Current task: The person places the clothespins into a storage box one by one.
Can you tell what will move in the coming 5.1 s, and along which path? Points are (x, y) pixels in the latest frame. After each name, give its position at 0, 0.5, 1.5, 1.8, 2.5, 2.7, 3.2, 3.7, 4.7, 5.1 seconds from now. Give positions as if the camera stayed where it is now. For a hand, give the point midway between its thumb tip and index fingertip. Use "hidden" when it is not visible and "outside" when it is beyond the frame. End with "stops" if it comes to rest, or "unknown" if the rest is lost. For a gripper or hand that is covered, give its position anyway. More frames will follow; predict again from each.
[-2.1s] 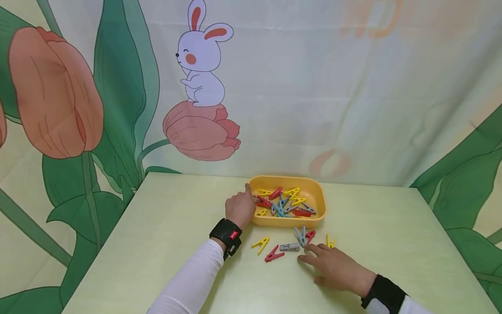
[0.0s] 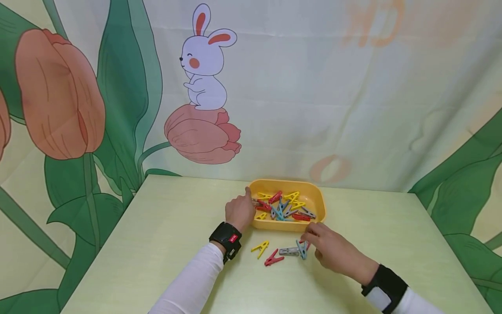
yellow clothespin: (328, 249) (328, 249) (328, 249) (328, 249) (328, 249) (328, 249) (328, 247) (327, 250) (324, 233) (321, 216)
right hand: (297, 237) (297, 213) (283, 183) (287, 188) (301, 215) (304, 223) (312, 237) (311, 244) (306, 227) (303, 211)

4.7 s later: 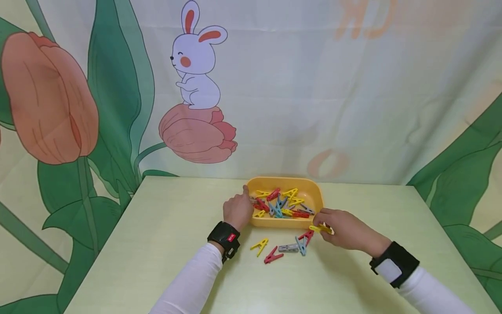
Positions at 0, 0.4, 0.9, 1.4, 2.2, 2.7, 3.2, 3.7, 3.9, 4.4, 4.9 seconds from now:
yellow clothespin: (322, 229) (319, 212) (310, 194) (298, 186) (287, 200) stops
red clothespin: (272, 256) (272, 256) (272, 256) (272, 256) (272, 256) (272, 256) (272, 256) (269, 260) (271, 268) (273, 273) (282, 244)
right hand: (304, 224) (301, 208) (294, 191) (284, 182) (282, 189) (272, 213) (260, 242) (259, 253) (263, 256) (265, 260) (271, 238)

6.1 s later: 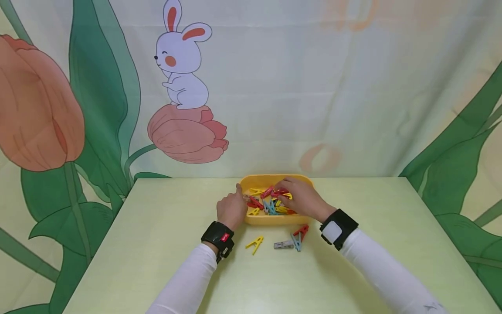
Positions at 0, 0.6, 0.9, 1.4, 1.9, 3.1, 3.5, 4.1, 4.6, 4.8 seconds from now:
light blue clothespin: (297, 242) (297, 242) (297, 242) (297, 242) (297, 242) (297, 242) (296, 252) (297, 256) (296, 254) (295, 249)
right hand: (268, 191) (263, 188) (264, 187) (262, 187) (263, 203) (280, 243) (282, 241) (283, 248) (284, 246) (283, 242)

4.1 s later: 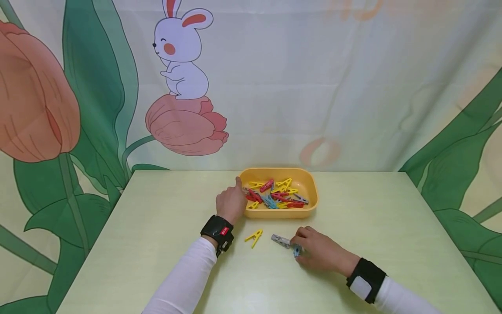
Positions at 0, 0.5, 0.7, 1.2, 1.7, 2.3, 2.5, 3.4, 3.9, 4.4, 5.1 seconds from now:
light blue clothespin: (297, 250) (297, 249) (296, 244) (291, 233) (267, 233) stops
red clothespin: (296, 230) (296, 230) (296, 230) (296, 230) (296, 230) (296, 230) (282, 233) (289, 237) (281, 224) (279, 224) (281, 233)
right hand: (283, 242) (283, 240) (283, 236) (279, 227) (277, 215) (272, 224) (271, 228) (276, 229) (272, 215) (271, 226) (272, 230)

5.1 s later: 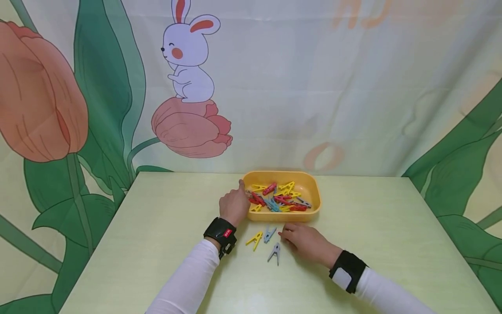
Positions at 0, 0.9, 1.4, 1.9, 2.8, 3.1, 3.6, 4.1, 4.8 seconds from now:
red clothespin: (283, 235) (295, 200) (295, 191) stops
left hand: (239, 184) (239, 184) (239, 184) (238, 184) (239, 184) (239, 185) (239, 185) (236, 178) (250, 195)
right hand: (274, 232) (281, 199) (278, 182) (285, 178) (304, 186) stops

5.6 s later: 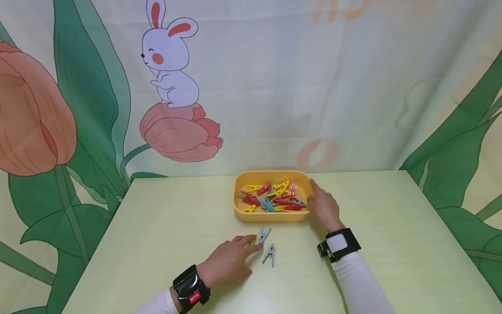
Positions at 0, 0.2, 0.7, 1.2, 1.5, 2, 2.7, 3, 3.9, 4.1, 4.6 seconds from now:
gray clothespin: (270, 254) (270, 254) (270, 254) (270, 254) (270, 254) (270, 254) (270, 254) (270, 254) (272, 269) (271, 270) (261, 225)
yellow clothespin: (251, 242) (252, 245) (257, 254) (247, 216) (251, 202) (261, 198) stops
left hand: (252, 247) (251, 250) (249, 252) (246, 212) (250, 199) (259, 188) (272, 207) (275, 230) (267, 258) (266, 258) (257, 218)

